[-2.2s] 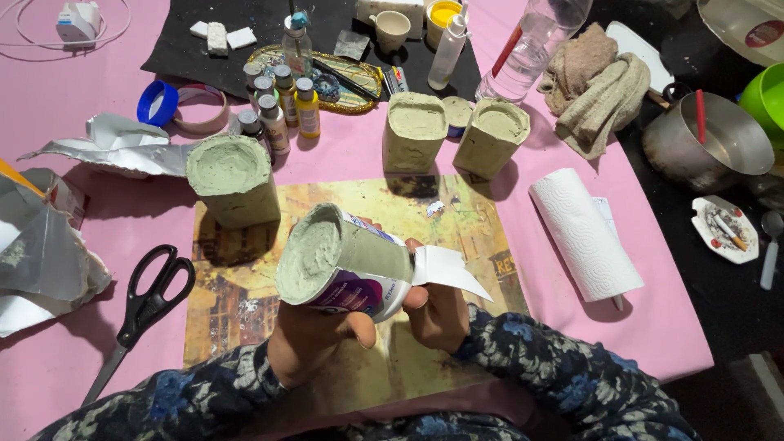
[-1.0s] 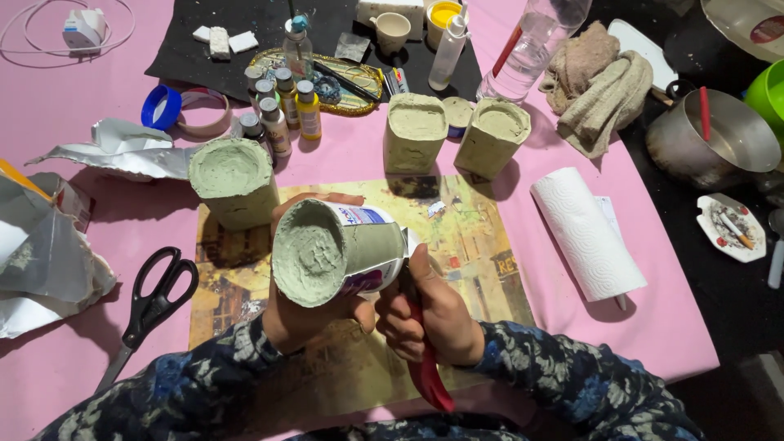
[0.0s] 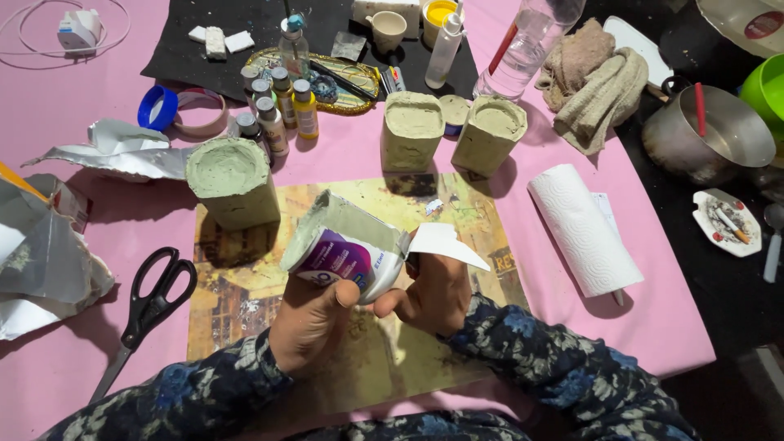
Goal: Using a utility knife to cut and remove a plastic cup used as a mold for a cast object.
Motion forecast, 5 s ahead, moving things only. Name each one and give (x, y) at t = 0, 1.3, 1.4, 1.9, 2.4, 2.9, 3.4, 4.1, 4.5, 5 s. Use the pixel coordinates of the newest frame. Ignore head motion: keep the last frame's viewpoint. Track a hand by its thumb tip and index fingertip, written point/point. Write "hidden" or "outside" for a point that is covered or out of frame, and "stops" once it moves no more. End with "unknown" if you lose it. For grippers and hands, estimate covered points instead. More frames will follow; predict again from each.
plastic cup mold with grey-green cast: (347, 251) (361, 242) (351, 242) (356, 255) (353, 260) (344, 250) (338, 244) (352, 248) stops
red utility knife: (413, 263) (456, 250) (469, 229) (451, 248) (446, 272) (439, 276) (437, 282) (406, 261) (396, 263) (389, 263)
white printed plastic strip: (445, 245) (430, 265) (427, 257) stops
left hand: (345, 287)/(351, 241) (319, 230)/(360, 223) (305, 232)/(359, 218) (351, 264)/(375, 239) (329, 255)/(375, 244) (362, 278)/(348, 219) (367, 283)/(336, 213) (366, 287)/(364, 222) stops
right hand: (376, 314)/(402, 257) (442, 277)/(463, 255) (441, 247)/(449, 231) (414, 257)/(411, 235) (428, 209)/(401, 232) (401, 266)/(403, 266) (419, 243)/(397, 255) (405, 275)/(409, 269) (395, 278)/(401, 274) (390, 278)/(397, 273)

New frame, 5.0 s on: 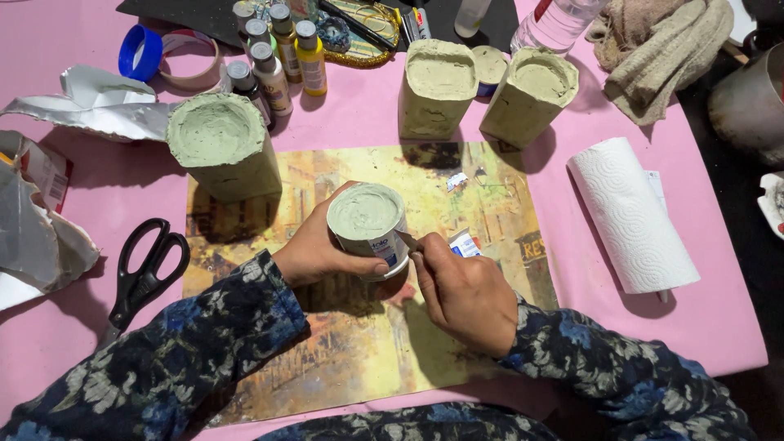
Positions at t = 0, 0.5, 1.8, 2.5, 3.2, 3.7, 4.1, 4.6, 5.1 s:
red utility knife: (413, 245) (410, 242) (407, 236) (406, 237) (402, 237) (402, 241) (403, 240) (405, 253) (397, 231)
left hand: (382, 269)/(385, 199) (383, 270)/(385, 199) (383, 266)/(386, 199) (383, 266)/(386, 198) (381, 265)/(385, 197) (380, 268)/(384, 199) (378, 269)/(384, 201) (371, 251)/(377, 191) (370, 259)/(375, 193)
right hand: (414, 262)/(422, 257) (413, 261)/(425, 255) (409, 251)/(420, 246) (409, 256)/(421, 246) (403, 261)/(416, 249) (400, 268)/(417, 249) (403, 263)/(416, 251) (404, 278)/(418, 265) (396, 250)/(409, 245)

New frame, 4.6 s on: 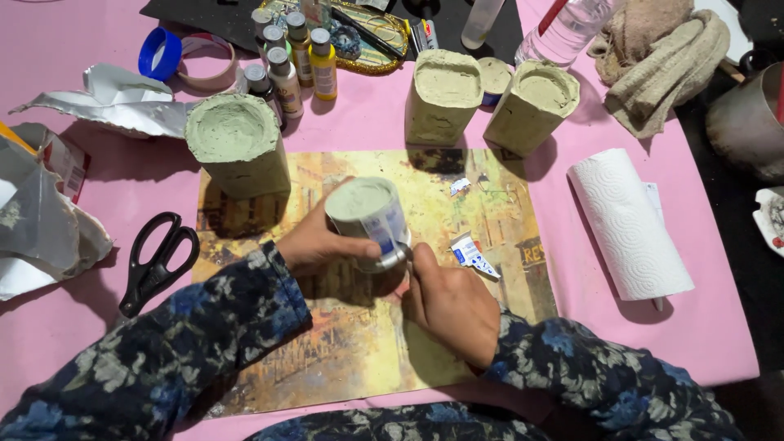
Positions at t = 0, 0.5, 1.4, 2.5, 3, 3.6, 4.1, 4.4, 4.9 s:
red utility knife: (408, 254) (401, 231) (397, 232) (400, 251) (424, 234) (396, 227) (394, 231) (394, 235) (400, 253)
right hand: (406, 279)/(420, 266) (400, 250)/(412, 246) (395, 250)/(407, 245) (407, 278)/(418, 261) (422, 254)/(433, 250) (397, 247)/(409, 245) (393, 250)/(409, 245) (395, 260)/(409, 248) (403, 279)/(415, 265)

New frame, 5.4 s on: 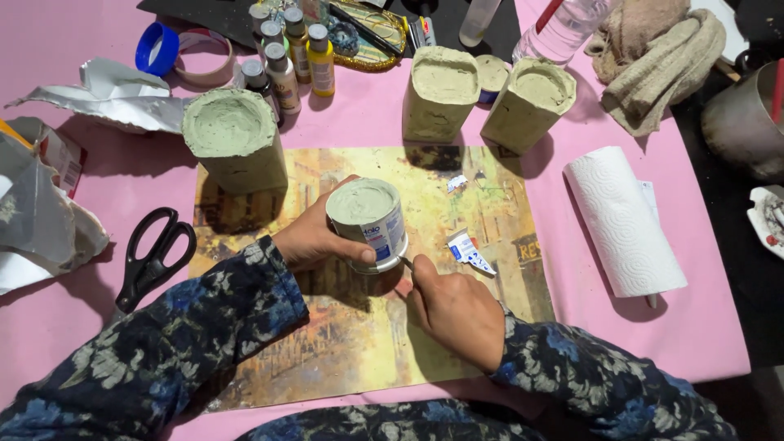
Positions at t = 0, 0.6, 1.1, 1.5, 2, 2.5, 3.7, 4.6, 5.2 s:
red utility knife: (408, 263) (402, 218) (393, 220) (394, 227) (399, 241) (404, 253) (392, 221) (397, 242) (408, 267)
right hand: (411, 290)/(424, 274) (402, 240)/(414, 235) (393, 241)/(404, 235) (395, 251)/(409, 241) (400, 264)/(413, 253) (405, 277)/(419, 264) (394, 240)/(406, 236) (398, 265)/(411, 252) (411, 290)/(423, 278)

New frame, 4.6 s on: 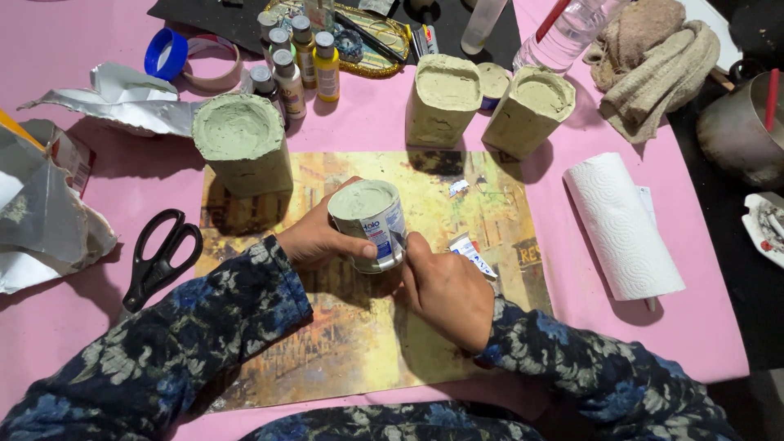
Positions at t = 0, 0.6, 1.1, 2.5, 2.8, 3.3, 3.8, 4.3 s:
red utility knife: (401, 241) (411, 267) (411, 254) (411, 261) (411, 262) (424, 251) (434, 294) (434, 297)
left hand: (372, 251)/(384, 194) (371, 250)/(381, 193) (371, 246)/(381, 191) (375, 254)/(383, 196) (375, 257)/(385, 198) (366, 236)/(381, 185) stops
right hand: (402, 264)/(414, 251) (414, 290)/(426, 277) (415, 275)/(429, 272) (420, 282)/(430, 275) (423, 283)/(434, 275) (425, 270)/(434, 267) (408, 262)/(419, 262) (410, 270)/(420, 265)

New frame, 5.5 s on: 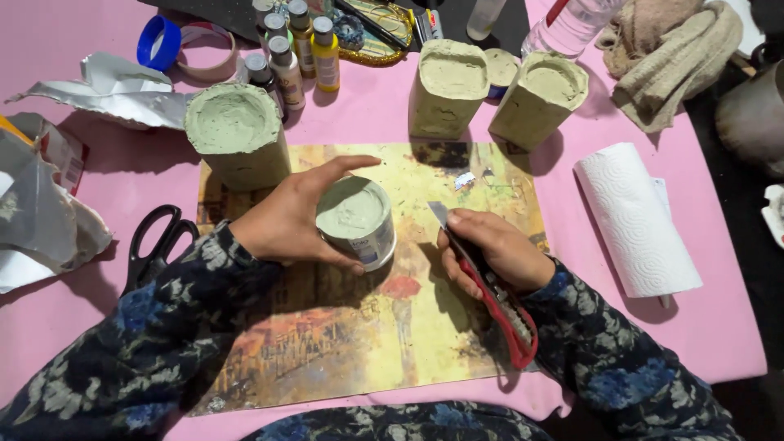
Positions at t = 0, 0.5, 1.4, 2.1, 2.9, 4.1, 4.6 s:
plastic cup mold with grey-green cast: (358, 223) (363, 231) (368, 233) (371, 234) (370, 235) (377, 245) (378, 243)
red utility knife: (486, 288) (477, 245) (481, 224) stops
left hand: (361, 272)/(379, 160) (369, 274)/(348, 186) (382, 273)/(375, 189) (383, 271)/(377, 190) (379, 271)/(376, 191) (391, 272)/(394, 209) (391, 277)/(394, 206)
right hand: (455, 217)/(445, 243) (455, 216)/(455, 195) (394, 233)/(397, 256) (400, 237)/(404, 258) (405, 233)/(410, 253) (404, 216)/(407, 221) (403, 213)/(403, 223)

